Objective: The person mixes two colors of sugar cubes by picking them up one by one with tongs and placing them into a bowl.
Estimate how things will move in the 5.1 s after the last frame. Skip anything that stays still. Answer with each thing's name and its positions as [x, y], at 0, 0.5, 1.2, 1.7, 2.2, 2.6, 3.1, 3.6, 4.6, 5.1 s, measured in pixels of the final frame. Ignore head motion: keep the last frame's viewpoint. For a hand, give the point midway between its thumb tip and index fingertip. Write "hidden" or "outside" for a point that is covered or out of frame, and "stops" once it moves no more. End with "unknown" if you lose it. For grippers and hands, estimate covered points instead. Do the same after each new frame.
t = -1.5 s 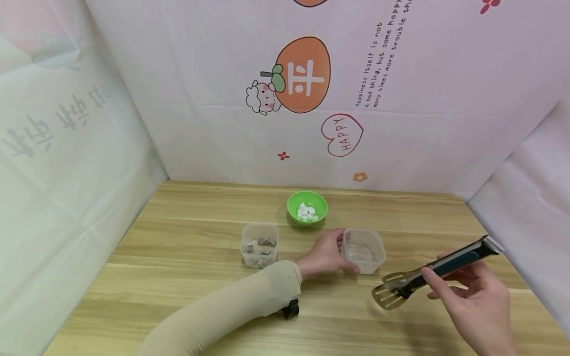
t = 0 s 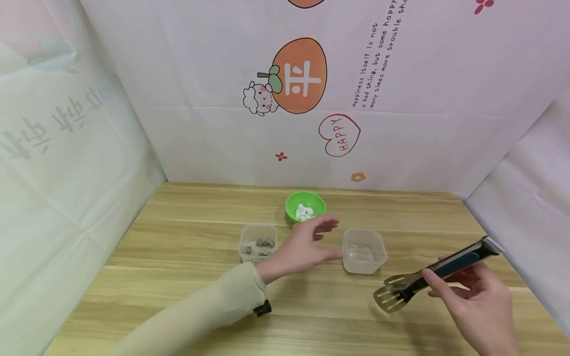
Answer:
metal tongs with dark teal grip: [438, 271] [431, 270] [426, 270] [402, 256] [360, 229] [319, 213] [280, 211] [258, 218] [255, 219] [263, 211]
left hand: [347, 237] [297, 235] [251, 231] [253, 243] [258, 244] stops
right hand: [437, 263] [428, 264] [423, 262] [398, 254] [355, 232] [313, 215] [277, 214] [258, 221] [256, 220] [263, 213]

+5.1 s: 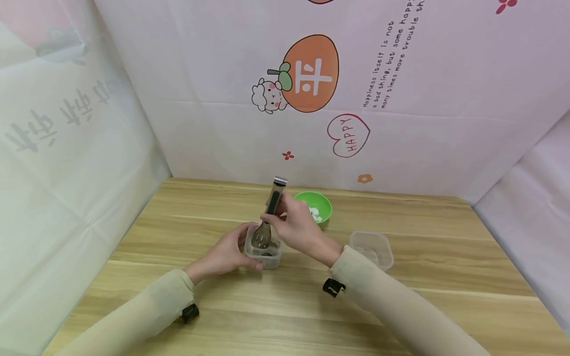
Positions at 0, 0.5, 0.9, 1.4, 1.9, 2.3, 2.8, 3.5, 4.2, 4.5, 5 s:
metal tongs with dark teal grip: [270, 212] [293, 198] [321, 178] [326, 178] [327, 177] [296, 187] [276, 214] [273, 220] [272, 218] [267, 218] [266, 219]
brown sugar cube: [258, 242] [269, 233] [291, 212] [308, 209] [308, 214] hidden hidden hidden hidden hidden hidden
right hand: [270, 213] [292, 197] [320, 178] [327, 177] [328, 176] [293, 191] [275, 217] [274, 223] [272, 220] [267, 219] [267, 220]

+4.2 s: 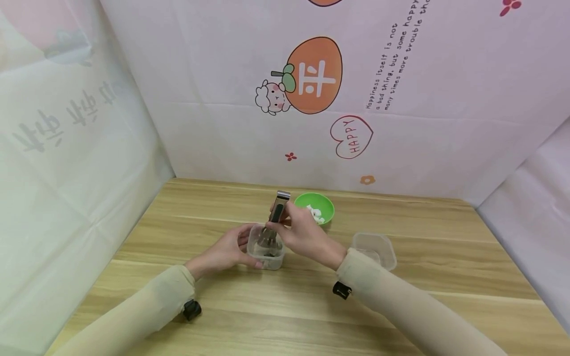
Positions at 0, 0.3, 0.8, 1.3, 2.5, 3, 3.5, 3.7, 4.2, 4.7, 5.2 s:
metal tongs with dark teal grip: [275, 219] [270, 218] [269, 219] [269, 220] [292, 203] [329, 175] [337, 177] [336, 180] [325, 178] [290, 204] [278, 217]
brown sugar cube: hidden hidden hidden hidden [271, 235] [302, 207] [318, 208] [318, 216] stops
right hand: [275, 221] [270, 220] [270, 220] [269, 221] [290, 203] [328, 175] [338, 176] [338, 178] [325, 178] [288, 206] [277, 220]

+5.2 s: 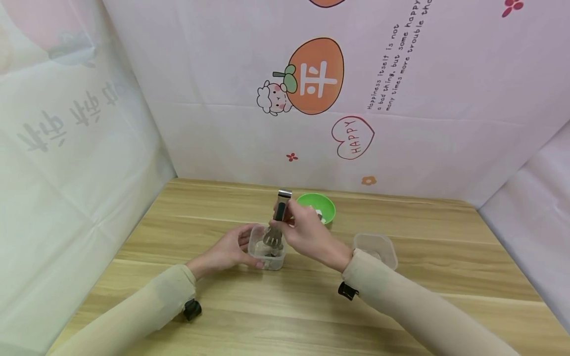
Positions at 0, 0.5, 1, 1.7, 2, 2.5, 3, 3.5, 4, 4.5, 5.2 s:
metal tongs with dark teal grip: [279, 218] [274, 220] [276, 218] [280, 219] [279, 216] [280, 216] [269, 215] [270, 216] [297, 196] [335, 174] [339, 176]
brown sugar cube: hidden hidden hidden hidden hidden hidden hidden hidden [275, 227] [314, 205] [319, 209]
right hand: [278, 220] [274, 222] [275, 220] [280, 220] [278, 218] [279, 218] [269, 218] [270, 217] [296, 196] [336, 173] [341, 174]

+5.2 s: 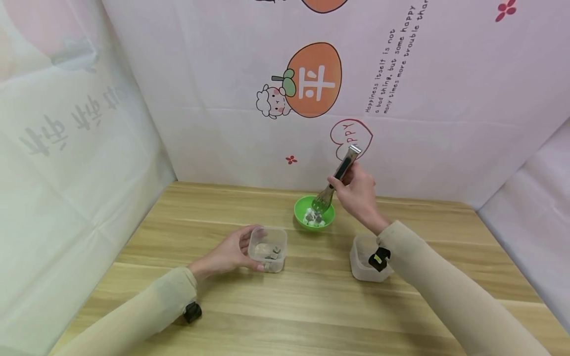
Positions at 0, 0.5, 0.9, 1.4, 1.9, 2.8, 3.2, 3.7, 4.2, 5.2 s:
metal tongs with dark teal grip: [338, 178] [322, 179] [287, 209] [276, 220] [275, 219] [304, 196] [336, 180] [339, 178] [338, 177] [281, 215]
brown sugar cube: [276, 250] [276, 250] [276, 250] hidden hidden [281, 230] [309, 212] [312, 212] [312, 212] hidden
right hand: [339, 176] [320, 180] [286, 212] [276, 222] [275, 219] [304, 196] [336, 178] [341, 176] [339, 174] [282, 218]

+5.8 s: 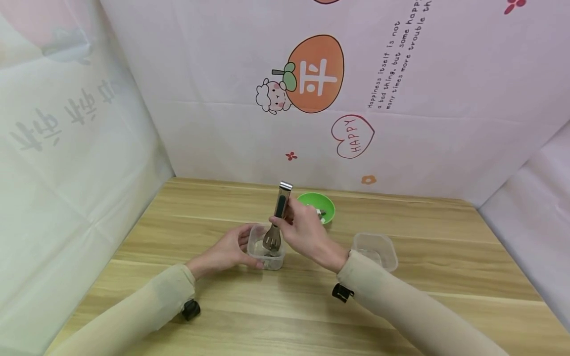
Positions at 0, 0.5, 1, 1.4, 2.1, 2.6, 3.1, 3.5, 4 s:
metal tongs with dark teal grip: [279, 215] [278, 215] [277, 214] [276, 213] [280, 213] [300, 197] [336, 178] stops
brown sugar cube: hidden hidden hidden hidden [267, 245] [274, 232] [309, 212] [316, 211] [313, 215]
right hand: [279, 217] [278, 215] [277, 213] [276, 213] [279, 213] [301, 196] [337, 175] stops

